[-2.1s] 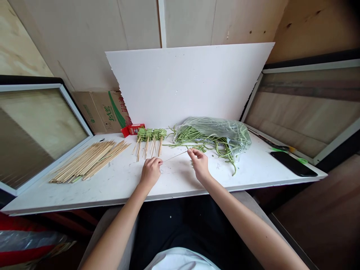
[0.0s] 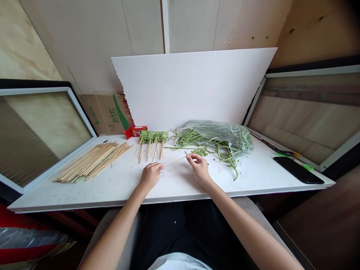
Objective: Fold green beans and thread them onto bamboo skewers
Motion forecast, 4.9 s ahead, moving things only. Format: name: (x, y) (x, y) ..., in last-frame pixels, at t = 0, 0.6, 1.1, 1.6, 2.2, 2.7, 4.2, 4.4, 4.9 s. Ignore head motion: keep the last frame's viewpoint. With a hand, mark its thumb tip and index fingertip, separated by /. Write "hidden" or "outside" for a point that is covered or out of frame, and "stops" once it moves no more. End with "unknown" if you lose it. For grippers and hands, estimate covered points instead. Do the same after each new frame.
short green bean piece: hidden hidden hidden hidden hidden (207, 163) (201, 153) stops
right hand: (187, 156)/(187, 159) (188, 155)/(188, 158) (187, 156)/(187, 159) (186, 157)/(186, 160) (199, 155)/(199, 157) (204, 164)/(207, 164) (203, 153)/(201, 157) (202, 152)/(200, 157) (201, 153)/(199, 159)

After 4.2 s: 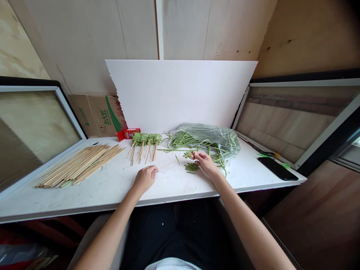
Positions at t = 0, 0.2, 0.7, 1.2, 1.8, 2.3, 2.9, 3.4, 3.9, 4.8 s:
short green bean piece: (193, 154) (193, 154) (192, 156) (193, 154) (192, 155) (191, 155) (193, 155) (186, 156) (184, 158) (185, 154)
right hand: (195, 153)/(193, 157) (194, 153)/(193, 158) (193, 154)/(191, 159) (194, 153)/(191, 157) (192, 153)/(190, 156) (191, 153)/(189, 157) (193, 152)/(192, 156) (189, 154)/(187, 157) (184, 156)/(183, 160) (186, 155)/(185, 157)

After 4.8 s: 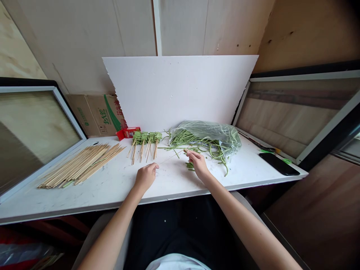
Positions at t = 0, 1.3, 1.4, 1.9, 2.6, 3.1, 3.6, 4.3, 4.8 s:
short green bean piece: (186, 151) (192, 148) (193, 148) (194, 149) (194, 150) (192, 148) (192, 147) (190, 149) (184, 154)
right hand: (187, 152)/(186, 154) (194, 149)/(190, 151) (195, 149)/(190, 151) (195, 148)/(192, 153) (193, 151)/(193, 154) (193, 150)/(192, 151) (194, 148)/(193, 151) (191, 150)/(190, 153) (184, 155)/(185, 160)

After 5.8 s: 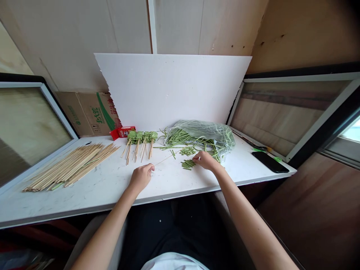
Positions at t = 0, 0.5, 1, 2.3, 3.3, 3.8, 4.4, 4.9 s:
short green bean piece: (193, 160) (193, 161) (191, 151) (190, 152) hidden (189, 154) stops
right hand: (193, 162)/(193, 162) (193, 163)/(194, 163) (193, 151)/(192, 154) (191, 152)/(189, 155) unknown

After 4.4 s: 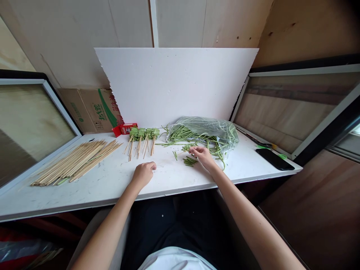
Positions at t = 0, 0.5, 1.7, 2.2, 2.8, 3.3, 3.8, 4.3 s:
short green bean piece: (190, 151) (189, 150) (188, 151) (182, 152) (178, 151) stops
short green bean piece: hidden hidden hidden hidden hidden (195, 156) (192, 144) (190, 144)
right hand: (191, 148)/(189, 152) (191, 149)/(189, 152) (189, 148)/(188, 153) (182, 151)/(182, 157) (184, 148)/(182, 153) (195, 157)/(196, 157) (193, 145)/(192, 148) (192, 144)/(189, 147)

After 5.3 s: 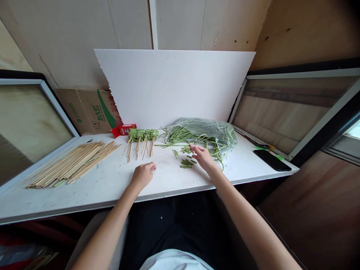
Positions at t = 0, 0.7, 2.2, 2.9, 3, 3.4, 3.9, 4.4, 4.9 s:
short green bean piece: (190, 146) (190, 149) (189, 149) (188, 149) (188, 149) (184, 151) (178, 152) stops
right hand: (192, 146)/(190, 148) (190, 148)/(189, 151) (188, 147)/(187, 148) (188, 147)/(187, 150) (188, 147)/(187, 150) (184, 149)/(184, 153) (180, 150)/(179, 154) (191, 157)/(193, 160) (194, 161)/(195, 161)

